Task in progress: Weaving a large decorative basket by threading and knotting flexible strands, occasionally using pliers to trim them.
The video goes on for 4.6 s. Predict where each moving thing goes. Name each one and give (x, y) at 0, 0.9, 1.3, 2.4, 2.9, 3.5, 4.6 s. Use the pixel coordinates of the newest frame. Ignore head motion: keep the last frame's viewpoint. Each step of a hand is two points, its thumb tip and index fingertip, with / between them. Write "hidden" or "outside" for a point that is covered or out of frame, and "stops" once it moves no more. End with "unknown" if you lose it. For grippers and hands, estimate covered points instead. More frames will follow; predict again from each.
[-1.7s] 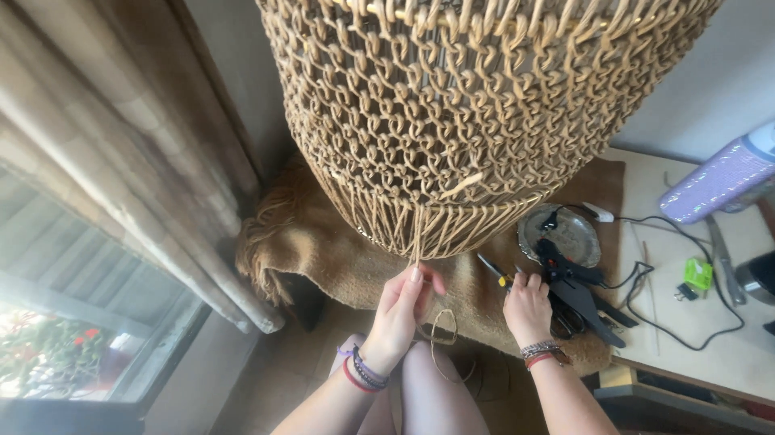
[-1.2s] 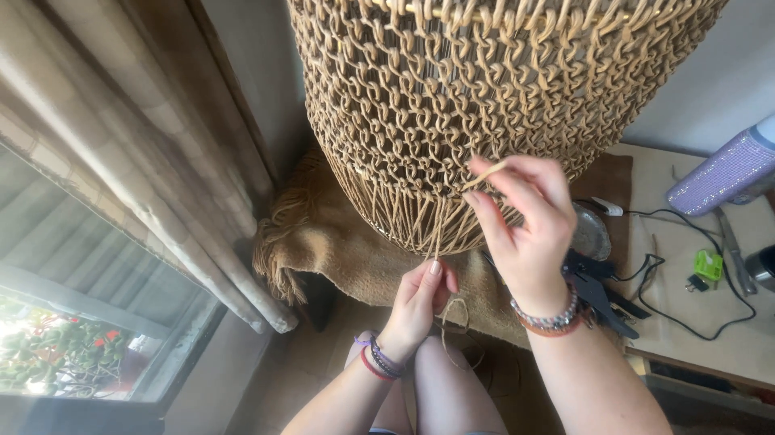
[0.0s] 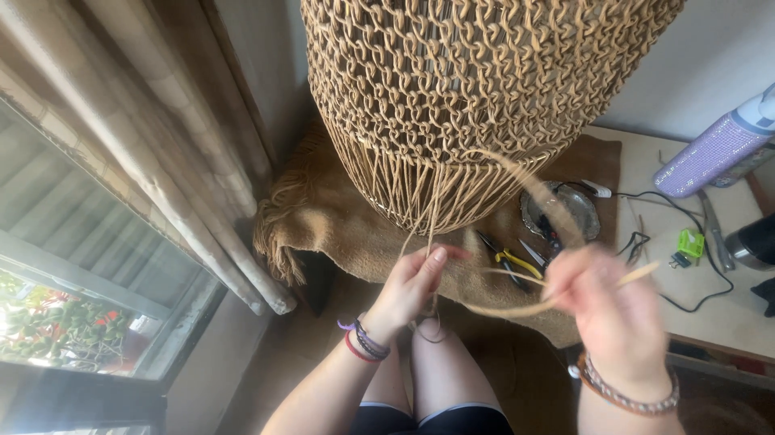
long tan weaving strand: (533, 309) (455, 257) (439, 265) (455, 263) (443, 270) (458, 262) (382, 293)
left hand: (443, 250)/(469, 259) (448, 264)/(448, 305) (428, 254)/(448, 287) (450, 269)/(446, 307) (435, 267)/(452, 301) (432, 265)/(456, 260) (374, 306)/(369, 329)
right hand: (593, 275)/(549, 298) (476, 283)/(453, 265) (461, 342)/(475, 352) (492, 229)/(456, 215) (448, 330)/(452, 337) (456, 310)/(460, 319) (450, 243)/(438, 246)

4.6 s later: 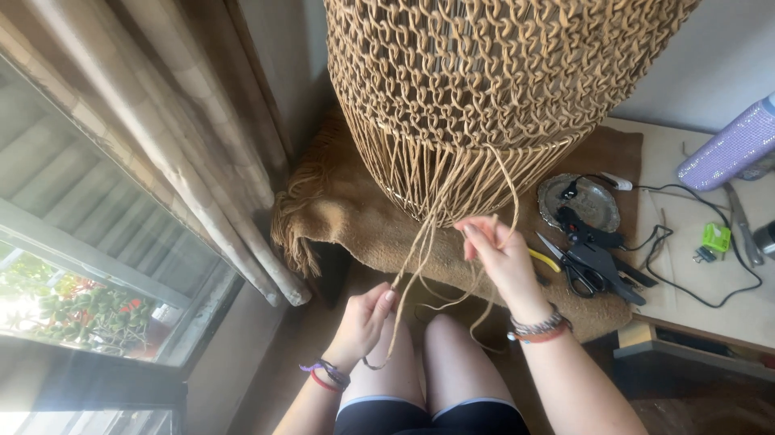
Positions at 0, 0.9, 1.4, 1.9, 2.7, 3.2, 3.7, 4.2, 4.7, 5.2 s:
long tan weaving strand: (400, 280) (494, 283) (500, 278) (470, 303) (487, 274) (563, 295) (603, 281) (604, 291) (599, 215) (687, 203)
left hand: (391, 293)/(386, 316) (401, 290)/(402, 294) (412, 284)/(416, 306) (429, 270)/(443, 262) (428, 265)/(409, 296) (421, 259)/(400, 284) (420, 258)/(400, 252) (417, 297)/(423, 302) (452, 228)/(436, 223) (428, 219)/(424, 221)
right hand: (468, 230)/(456, 233) (453, 334)/(465, 337) (468, 304)/(483, 318) (447, 355)/(461, 371) (477, 172)/(471, 158) (588, 147)/(553, 151) (652, 132)/(630, 128) (505, 175)/(512, 157) (498, 142)/(485, 141) (623, 140)/(600, 141)

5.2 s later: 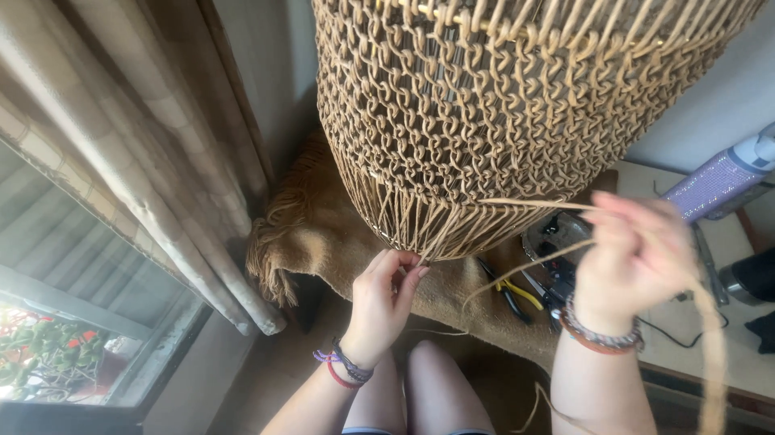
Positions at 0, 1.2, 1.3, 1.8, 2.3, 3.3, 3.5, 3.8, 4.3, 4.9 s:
long tan weaving strand: (690, 278) (684, 213) (527, 200) (507, 212) (526, 214) (500, 242) (476, 252) (469, 256) (453, 254) (459, 275)
left hand: (422, 268)/(418, 269) (425, 269)/(423, 268) (437, 272)/(432, 267) (452, 263)/(449, 258) (450, 229)/(456, 225) (454, 212)/(455, 220) (449, 224)/(451, 224) (466, 276)/(467, 243) (448, 253)/(464, 258) (473, 297)/(476, 301)
right hand: (625, 208)/(602, 206) (655, 185)/(635, 185) (521, 226)/(545, 183) (497, 199)/(486, 189) (540, 203)/(543, 172) (510, 253)/(491, 261) (472, 269)/(458, 273) (441, 306)/(438, 300) (534, 309)/(511, 300) (475, 266)/(459, 265)

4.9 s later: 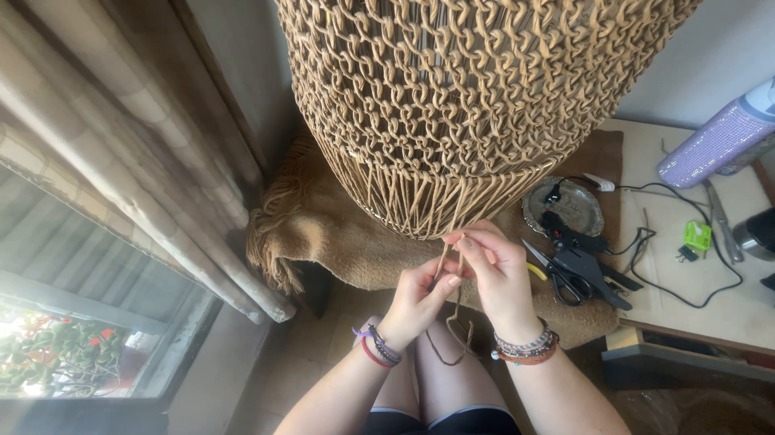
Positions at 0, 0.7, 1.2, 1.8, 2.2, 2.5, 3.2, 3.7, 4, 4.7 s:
long tan weaving strand: (446, 251) (439, 247) (433, 249) (440, 240) (442, 233) (440, 223) (437, 216) (444, 226) (465, 260) (455, 285)
left hand: (462, 272)/(465, 276) (445, 261)/(452, 279) (419, 259)/(435, 271) (426, 255)/(437, 268) (459, 243)/(458, 240) (450, 229)/(452, 223) (441, 226)/(444, 224) (447, 245)/(461, 250) (452, 253)/(479, 274) (460, 274)/(457, 323)
right hand: (460, 240)/(445, 241) (447, 249)/(445, 249) (454, 256)/(452, 258) (456, 231)/(454, 231) (461, 211)/(461, 207) (457, 211)/(462, 208) (486, 171)/(481, 170) (540, 224)/(537, 234) (468, 313)/(465, 319) (481, 345)/(491, 353)

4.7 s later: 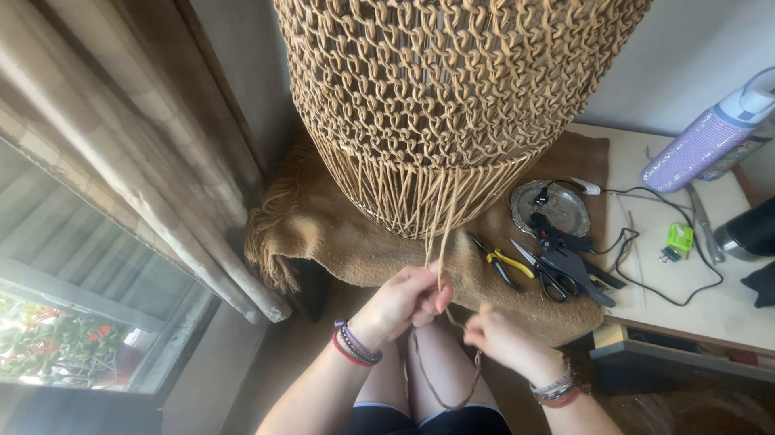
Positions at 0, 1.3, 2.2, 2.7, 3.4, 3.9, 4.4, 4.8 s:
long tan weaving strand: (440, 275) (450, 278) (465, 284) (503, 249) (488, 246) (497, 245) (498, 264) (499, 272)
left hand: (441, 260)/(438, 307) (448, 266)/(462, 311) (443, 264)/(458, 302) (416, 261)/(400, 243) (405, 262)/(399, 271) (419, 266)/(397, 286) (427, 267)/(433, 238) (462, 300)/(458, 299)
right hand: (466, 336)/(476, 344) (469, 351)/(494, 365) (464, 343)/(490, 353) (517, 259)/(495, 246) (485, 259)/(461, 282) (473, 238)/(493, 233) (451, 276)/(445, 295) (430, 317)/(427, 309)

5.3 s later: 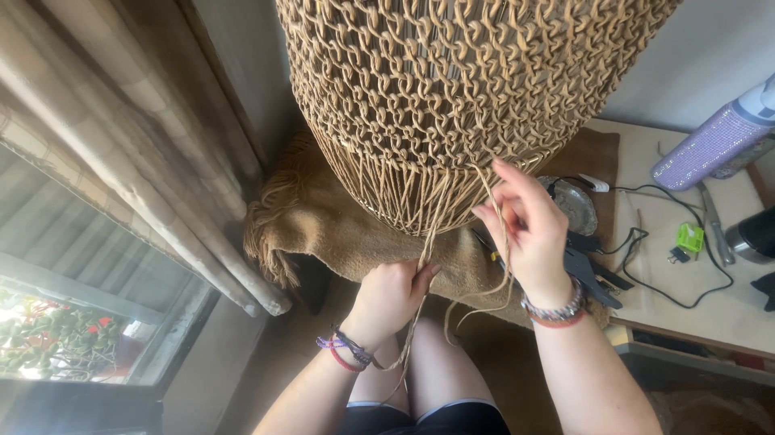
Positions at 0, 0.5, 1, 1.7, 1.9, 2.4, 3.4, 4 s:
long tan weaving strand: (504, 236) (512, 197) (643, 178) (474, 178) (640, 163) (572, 169) (501, 178) (574, 181)
left hand: (433, 267)/(414, 291) (429, 268)/(411, 264) (413, 260)/(403, 259) (407, 270)/(400, 273) (410, 272)/(397, 272) (401, 276)/(400, 279) (410, 276)/(422, 283) (434, 236)/(419, 221)
right hand: (482, 205)/(501, 162) (470, 176)/(466, 166) (677, 191)/(682, 203) (476, 177)/(483, 157) (673, 170)/(660, 155) (623, 166)/(594, 170) (473, 176)/(472, 157) (600, 191)/(587, 187)

